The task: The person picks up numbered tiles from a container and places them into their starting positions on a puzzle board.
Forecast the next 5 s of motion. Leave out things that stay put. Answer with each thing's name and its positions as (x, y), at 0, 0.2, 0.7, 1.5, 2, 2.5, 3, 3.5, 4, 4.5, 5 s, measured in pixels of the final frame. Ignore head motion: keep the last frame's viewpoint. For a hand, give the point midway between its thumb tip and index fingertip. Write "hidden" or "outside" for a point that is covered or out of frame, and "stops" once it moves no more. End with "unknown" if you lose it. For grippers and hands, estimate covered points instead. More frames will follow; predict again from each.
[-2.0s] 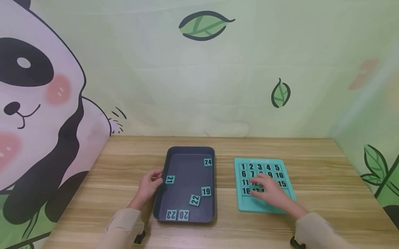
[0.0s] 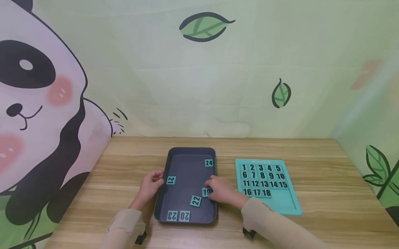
teal number 19 tile: (207, 192) (206, 190) (221, 186) (257, 184) (272, 187) (277, 193) stops
right hand: (204, 186) (204, 184) (217, 182) (250, 180) (264, 181) (268, 186) (268, 188) (267, 187) (255, 185) (239, 185) (224, 186)

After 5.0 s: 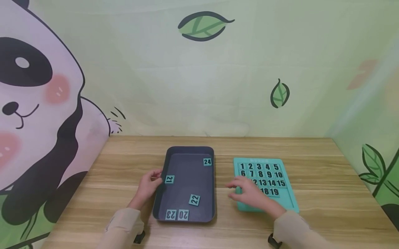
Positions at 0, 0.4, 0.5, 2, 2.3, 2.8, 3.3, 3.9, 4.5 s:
teal number 20 tile: (183, 215) (183, 215) (183, 215) (183, 215) (183, 216) (185, 209) (185, 213) (185, 212) (199, 201)
right hand: (223, 185) (210, 189) (209, 190) (182, 207) (182, 208) (183, 203) (183, 205) (185, 203) (198, 195)

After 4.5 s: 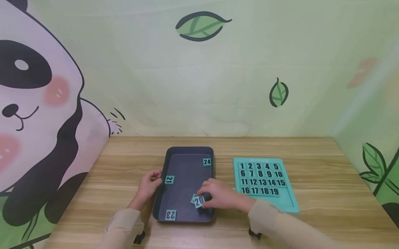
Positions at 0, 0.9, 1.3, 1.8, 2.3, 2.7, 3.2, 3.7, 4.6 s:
teal number 20 tile: (199, 201) (239, 187) (257, 184) (274, 183) (284, 189) stops
right hand: (198, 195) (233, 183) (250, 180) (266, 178) (275, 182) (275, 185) (272, 182) (250, 177) (210, 181)

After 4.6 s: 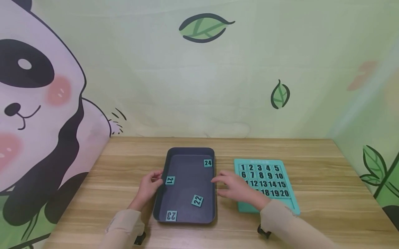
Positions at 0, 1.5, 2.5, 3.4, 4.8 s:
teal number 21 tile: (170, 181) (170, 180) (173, 182) (180, 177) (235, 189)
right hand: (211, 182) (170, 174) (171, 177) (179, 172) (229, 184)

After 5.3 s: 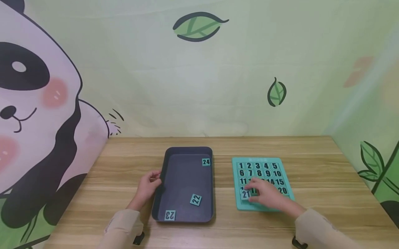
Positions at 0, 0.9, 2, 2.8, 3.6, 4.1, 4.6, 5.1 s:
teal number 22 tile: (196, 200) (196, 200) (196, 200) (196, 199) (195, 200) (199, 195) (215, 194) (235, 193)
right hand: (240, 190) (239, 194) (206, 186) (192, 191) (193, 194) (197, 190) (212, 190) (229, 189)

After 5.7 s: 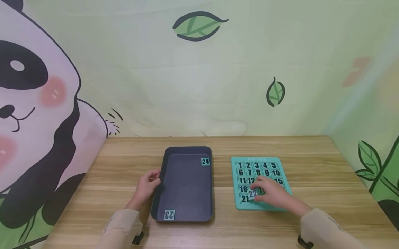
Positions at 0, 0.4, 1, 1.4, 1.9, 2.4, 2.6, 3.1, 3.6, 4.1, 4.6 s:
right hand: (245, 189) (248, 192) (246, 194) (237, 187) (214, 186) (194, 194) (187, 197) (174, 202) (168, 207) (174, 206) (172, 204)

